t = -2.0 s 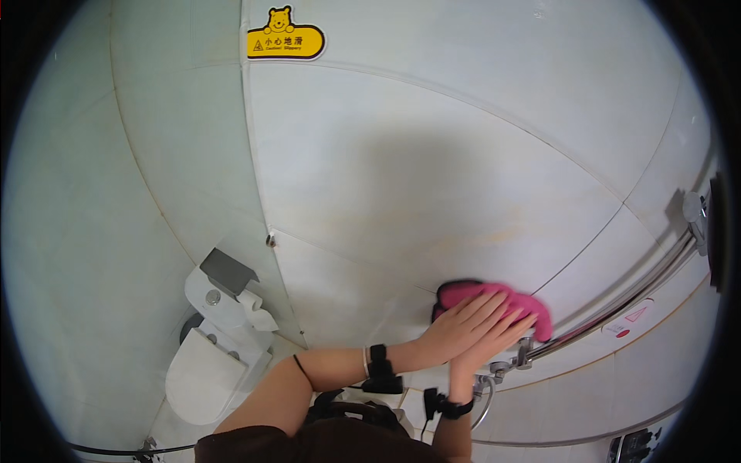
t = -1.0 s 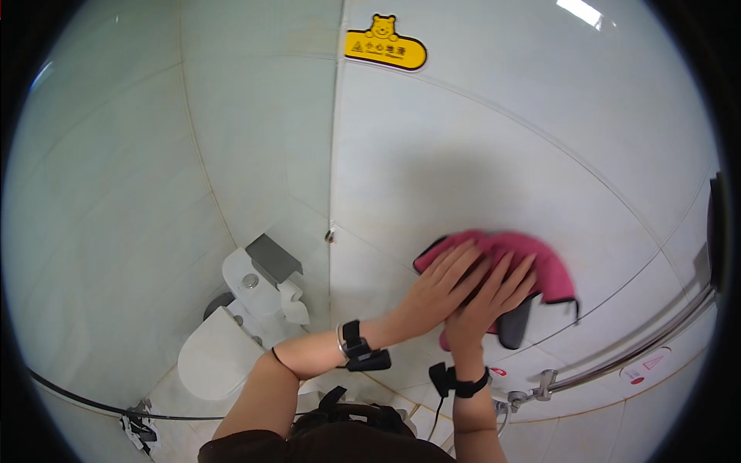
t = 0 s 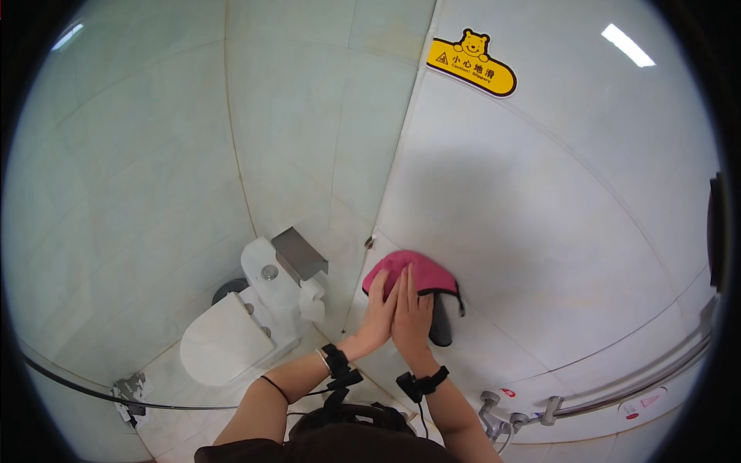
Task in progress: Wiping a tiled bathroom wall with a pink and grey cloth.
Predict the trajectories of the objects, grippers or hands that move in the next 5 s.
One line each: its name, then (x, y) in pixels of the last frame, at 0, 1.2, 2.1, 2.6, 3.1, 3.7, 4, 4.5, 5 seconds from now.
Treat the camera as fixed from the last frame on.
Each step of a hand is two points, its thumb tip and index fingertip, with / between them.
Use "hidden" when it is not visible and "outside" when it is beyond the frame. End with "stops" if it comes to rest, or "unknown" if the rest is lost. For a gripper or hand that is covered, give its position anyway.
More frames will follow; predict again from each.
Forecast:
pink and grey cloth: (413, 281) (398, 287) (504, 322) (480, 347) (482, 351) (495, 354) (541, 338) (514, 349) (520, 354)
left hand: (403, 308)/(403, 277) (393, 308)/(389, 284) (490, 354)/(511, 336) (465, 368)/(485, 353) (465, 370)/(487, 357) (476, 373)/(500, 362) (513, 363)/(540, 349) (445, 437)/(458, 408) outside/(420, 462)
right hand: (404, 299)/(412, 271) (389, 308)/(400, 281) (479, 348)/(522, 335) (457, 361)/(495, 351) (460, 363)/(494, 352) (479, 364)/(514, 360) (512, 347)/(557, 345) (491, 346)/(543, 343) (496, 340)/(551, 340)

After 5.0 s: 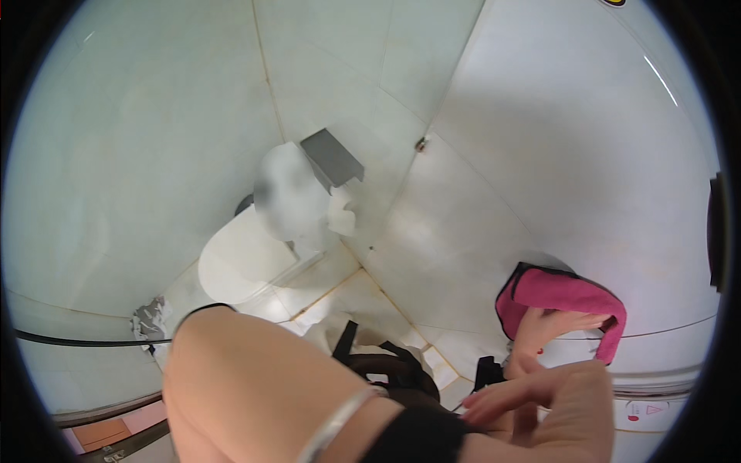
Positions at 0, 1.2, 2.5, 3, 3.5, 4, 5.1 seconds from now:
pink and grey cloth: (562, 301) (558, 290) (501, 242) (471, 239) (444, 211) (537, 272) (551, 301)
left hand: outside/(464, 437) outside/(466, 459) (477, 264)/(497, 236) (449, 256)/(463, 228) (425, 232)/(429, 200) (513, 295)/(538, 280) (530, 328)/(560, 323)
right hand: (537, 278)/(595, 293) (536, 275)/(591, 277) (479, 263)/(504, 239) (447, 259)/(468, 234) (422, 234)/(433, 207) (521, 288)/(555, 279) (537, 321)/(576, 329)

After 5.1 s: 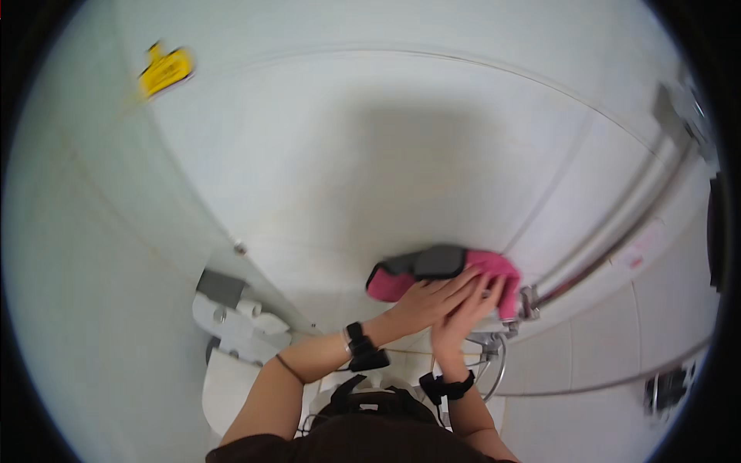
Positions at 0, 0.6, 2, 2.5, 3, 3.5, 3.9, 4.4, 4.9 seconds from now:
pink and grey cloth: (446, 272) (374, 275) (351, 253) (394, 258) (405, 271) (433, 284) (374, 233) (344, 222) (395, 266)
left hand: (449, 305)/(471, 281) (371, 302)/(376, 278) (366, 287)/(356, 258) (401, 291)/(409, 263) (408, 299)/(424, 270) (432, 313)/(451, 289) (374, 256)/(371, 231) (340, 259)/(329, 225) (388, 297)/(395, 271)
right hand: (447, 296)/(488, 275) (363, 302)/(379, 265) (363, 283)/(370, 247) (404, 281)/(431, 252) (410, 297)/(440, 269) (434, 302)/(469, 281) (382, 271)/(409, 240) (353, 257)/(367, 228) (393, 293)/(411, 266)

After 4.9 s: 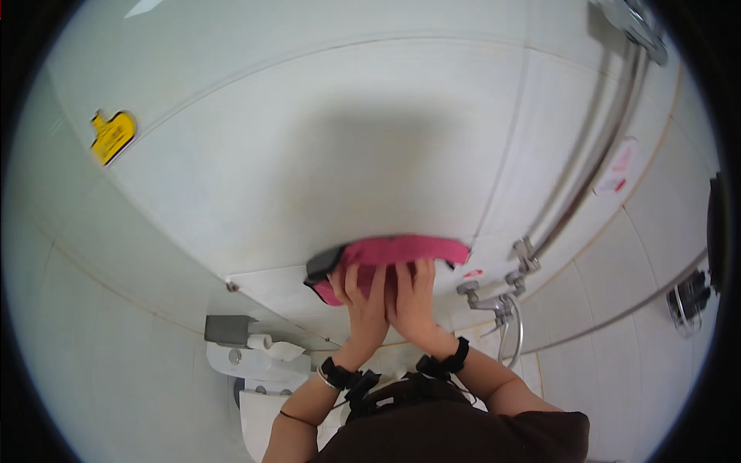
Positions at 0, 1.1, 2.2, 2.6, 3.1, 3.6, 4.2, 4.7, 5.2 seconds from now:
pink and grey cloth: (384, 262) (424, 286) (316, 289) (282, 267) (317, 295) (322, 303) (400, 253) (297, 235) (316, 241)
left hand: (387, 293)/(386, 266) (427, 309)/(432, 287) (320, 310)/(306, 288) (287, 286)/(256, 266) (332, 311)/(303, 290) (316, 300)/(302, 306) (440, 280)/(433, 259) (309, 251)/(264, 231) (336, 249)/(296, 228)
right hand: (390, 288)/(400, 257) (427, 304)/(442, 281) (323, 309)/(312, 286) (286, 288)/(268, 260) (335, 310)/(316, 286) (344, 312)/(320, 291) (429, 269)/(451, 239) (329, 258)/(316, 221) (345, 263)/(330, 238)

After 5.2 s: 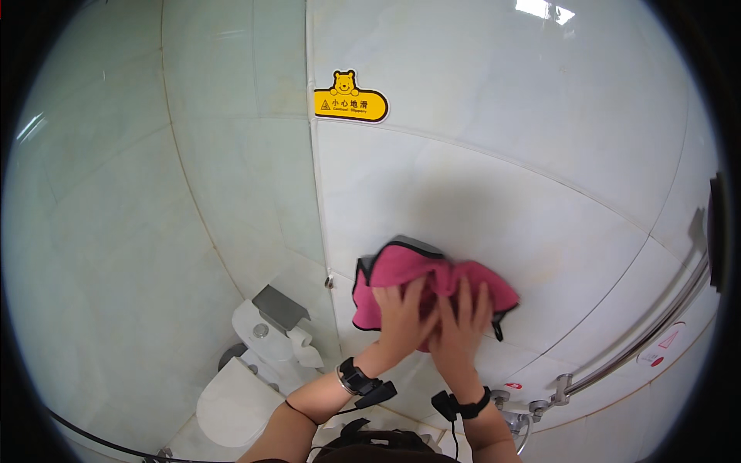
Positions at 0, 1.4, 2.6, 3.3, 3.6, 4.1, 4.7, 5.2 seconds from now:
pink and grey cloth: (431, 289) (373, 311) (485, 338) (488, 332) (452, 354) (436, 345) (394, 327) (373, 299)
left hand: (440, 305)/(424, 271) (376, 324)/(359, 304) (482, 359)/(495, 341) (480, 353)/(486, 332) (442, 370)/(448, 352) (425, 358)/(427, 336) (392, 341)/(382, 317) (373, 313)/(354, 289)
right hand: (440, 319)/(445, 294) (379, 338)/(380, 315) (474, 357)/(500, 343) (479, 350)/(502, 335) (439, 369)/(456, 356) (424, 361)/(438, 345) (391, 349)/(397, 329) (372, 330)/(376, 305)

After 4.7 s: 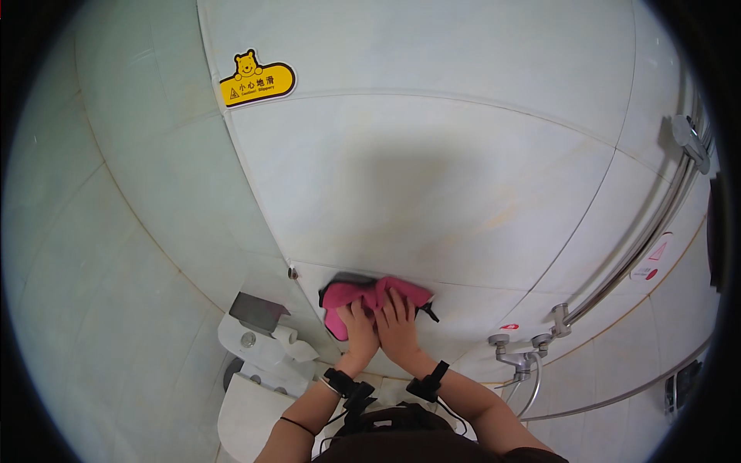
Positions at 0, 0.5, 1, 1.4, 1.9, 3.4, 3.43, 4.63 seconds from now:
pink and grey cloth: (373, 301) (343, 279) (389, 281) (428, 314) (456, 311) (474, 250) (475, 237) (353, 274)
left hand: (376, 315)/(358, 294) (348, 293)/(321, 274) (398, 304)/(386, 275) (435, 334)/(436, 310) (470, 329)/(478, 312) (484, 278)/(489, 243) (490, 263)/(493, 223) (354, 286)/(330, 265)
right hand: (377, 324)/(376, 302) (352, 311)/(348, 285) (397, 311)/(405, 285) (434, 334)/(444, 314) (462, 332)/(481, 315) (476, 284)/(499, 255) (484, 271)/(508, 240) (363, 309)/(358, 280)

